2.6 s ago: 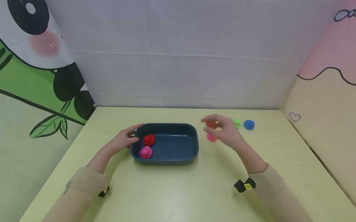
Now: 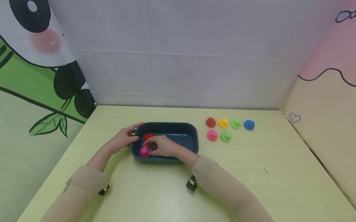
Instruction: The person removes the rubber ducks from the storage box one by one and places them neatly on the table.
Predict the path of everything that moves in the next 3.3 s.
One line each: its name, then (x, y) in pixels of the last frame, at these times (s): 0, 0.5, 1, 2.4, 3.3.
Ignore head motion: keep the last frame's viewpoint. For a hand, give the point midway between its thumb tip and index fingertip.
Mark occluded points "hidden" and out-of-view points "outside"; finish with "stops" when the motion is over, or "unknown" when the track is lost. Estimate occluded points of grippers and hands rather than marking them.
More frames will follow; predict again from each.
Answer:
pink rubber duck: (146, 151) (146, 152) (146, 152) (161, 149) (185, 141)
right hand: (141, 150) (141, 152) (142, 151) (156, 148) (180, 139)

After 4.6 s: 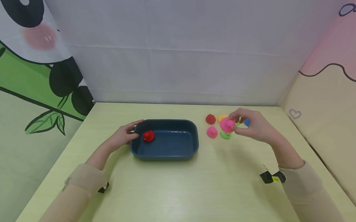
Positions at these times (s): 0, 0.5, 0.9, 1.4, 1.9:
pink rubber duck: (228, 125) (238, 125) (240, 127) stops
right hand: (224, 125) (234, 124) (237, 127) (237, 130) (236, 126)

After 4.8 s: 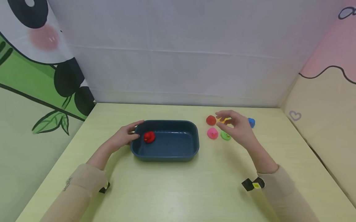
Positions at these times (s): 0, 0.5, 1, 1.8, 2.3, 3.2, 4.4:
right hand: (212, 119) (196, 119) (179, 123) (154, 132) (146, 135) (145, 136) (146, 140)

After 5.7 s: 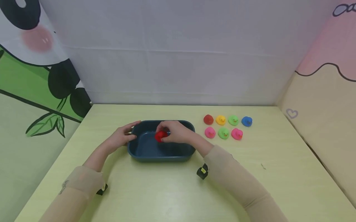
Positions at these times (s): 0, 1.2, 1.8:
red rubber duck: (161, 136) (188, 123) (208, 117)
right hand: (155, 136) (182, 124) (205, 119)

